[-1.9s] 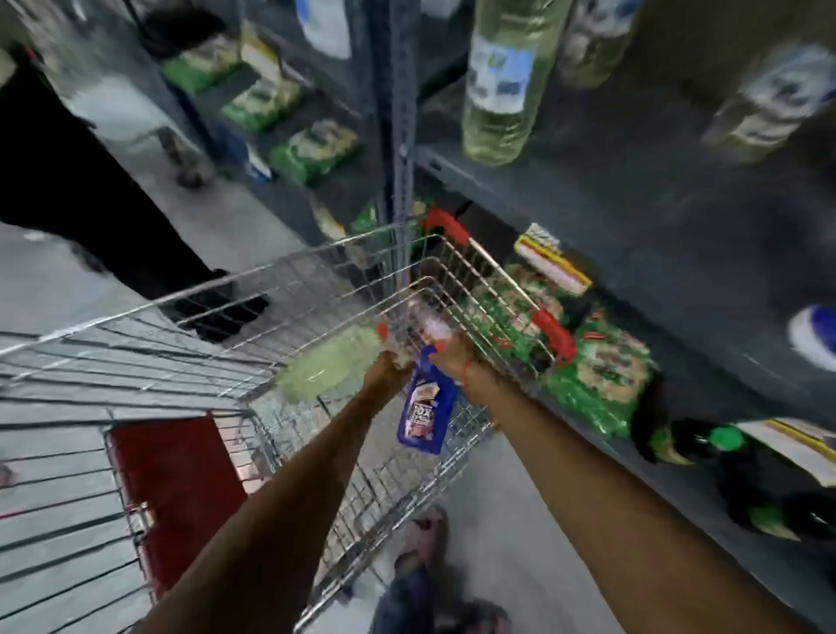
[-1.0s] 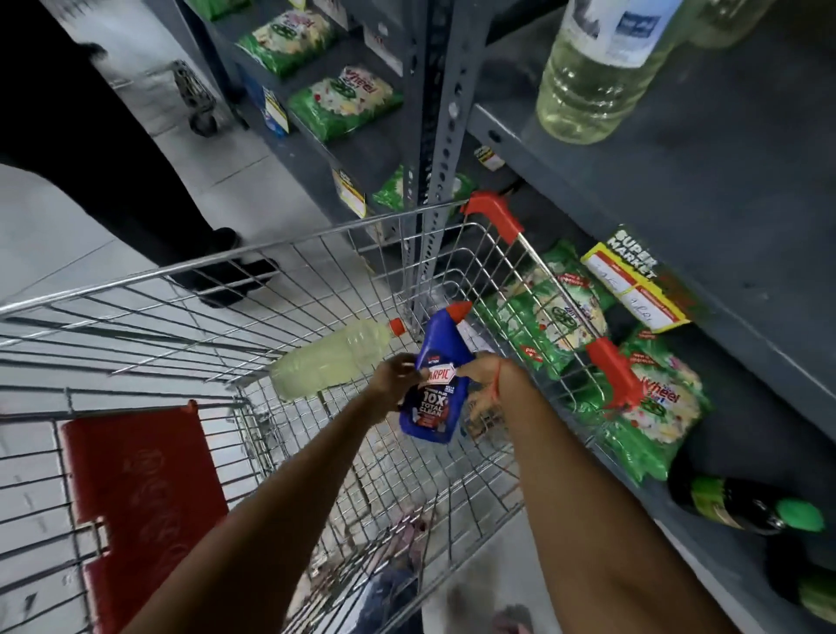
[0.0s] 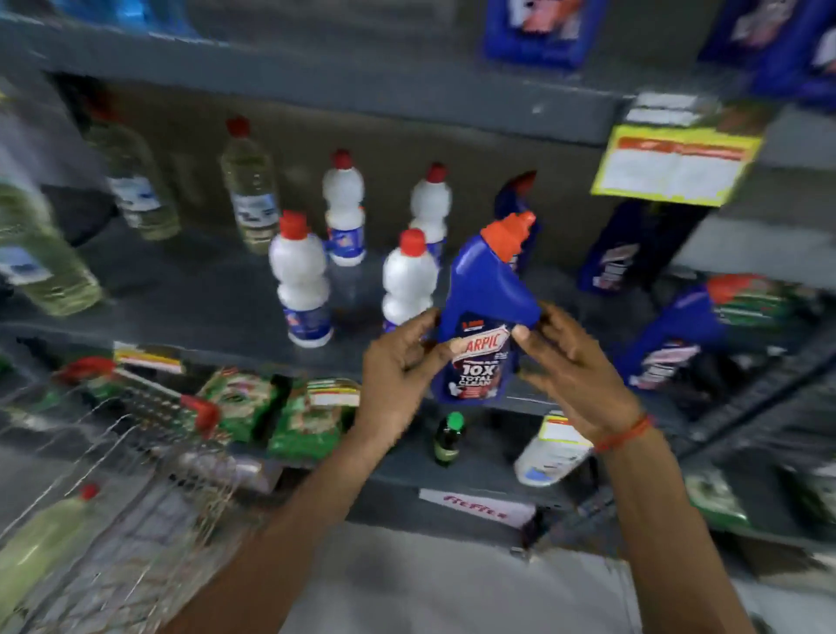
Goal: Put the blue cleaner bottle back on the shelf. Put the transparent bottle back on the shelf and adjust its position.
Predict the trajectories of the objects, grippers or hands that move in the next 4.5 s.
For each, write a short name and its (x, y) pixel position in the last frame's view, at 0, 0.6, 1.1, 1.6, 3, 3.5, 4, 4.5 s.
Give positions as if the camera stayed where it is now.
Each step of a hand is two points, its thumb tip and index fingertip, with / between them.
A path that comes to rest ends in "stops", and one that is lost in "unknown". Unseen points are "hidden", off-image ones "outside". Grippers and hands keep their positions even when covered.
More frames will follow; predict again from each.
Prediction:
blue Harpic cleaner bottle: (481, 314) (539, 306) (529, 299) hidden hidden hidden hidden hidden
transparent bottle of yellowish liquid: (42, 546) (42, 546) (42, 546) (42, 546) outside (22, 341) (165, 258) (201, 260)
left hand: (450, 347)/(449, 318) (512, 325)/(503, 303) (348, 334)/(343, 309) outside outside outside (130, 258)/(134, 244) (148, 278)/(160, 266)
right hand: (515, 331)/(510, 306) (550, 319)/(553, 298) (411, 335)/(417, 312) outside outside (12, 347)/(36, 308) (147, 283)/(191, 244) (173, 313)/(211, 274)

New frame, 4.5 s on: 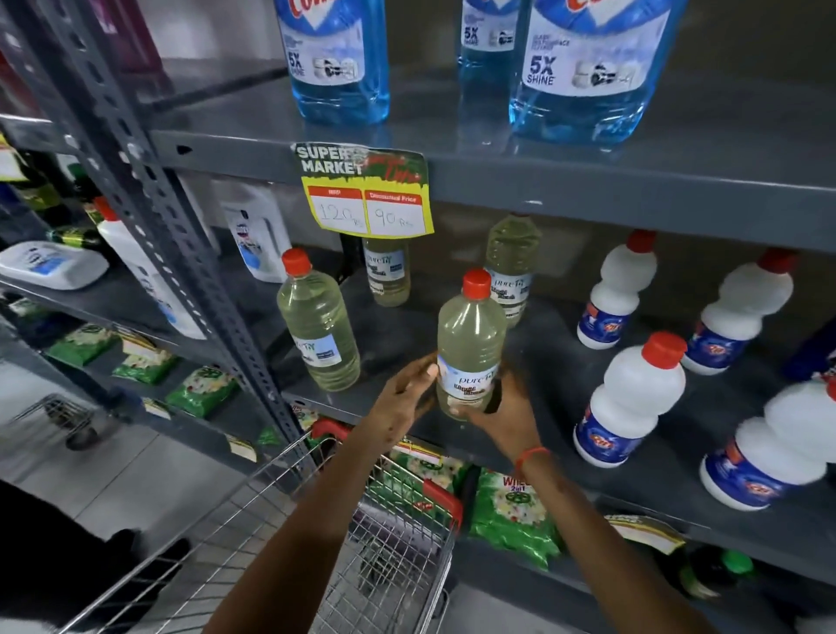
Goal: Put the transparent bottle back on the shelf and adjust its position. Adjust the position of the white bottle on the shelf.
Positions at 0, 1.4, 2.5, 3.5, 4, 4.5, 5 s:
transparent bottle of yellowish liquid: (470, 346) (483, 350) (488, 351) (487, 351) (462, 362) stops
white bottle with red cap: (630, 400) (630, 400) (630, 400) (630, 400) (630, 400) (607, 394) (603, 393)
white bottle with red cap: (773, 444) (773, 444) (773, 444) (773, 444) (773, 444) (759, 431) (763, 433)
left hand: (434, 371)/(442, 357) (353, 379)/(318, 353) (355, 382)/(317, 355) (362, 385)/(315, 357) (563, 438)/(505, 377) (644, 462)/(591, 411) (635, 459)/(583, 416)
right hand: (454, 410)/(482, 364) (442, 416)/(480, 395) (444, 419)/(488, 398) (436, 423)/(487, 392) (616, 445)/(629, 406) (714, 497)/(780, 464) (709, 488)/(759, 463)

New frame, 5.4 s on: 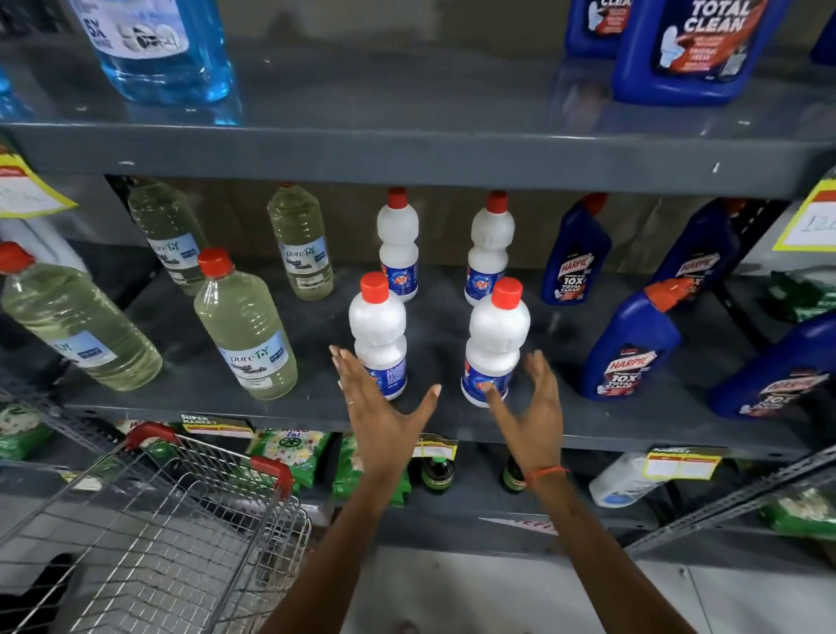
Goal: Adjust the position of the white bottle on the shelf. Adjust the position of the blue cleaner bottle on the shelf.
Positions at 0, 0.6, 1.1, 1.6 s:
blue Harpic cleaner bottle: (631, 342) (631, 342) (613, 341) (619, 349)
left hand: (438, 384)/(345, 349) (667, 399)/(579, 354) (666, 370)/(571, 360) (669, 385)/(583, 367)
right hand: (487, 389)/(534, 352) (722, 416)/(797, 394) (708, 399)/(799, 391) (704, 398)/(795, 389)

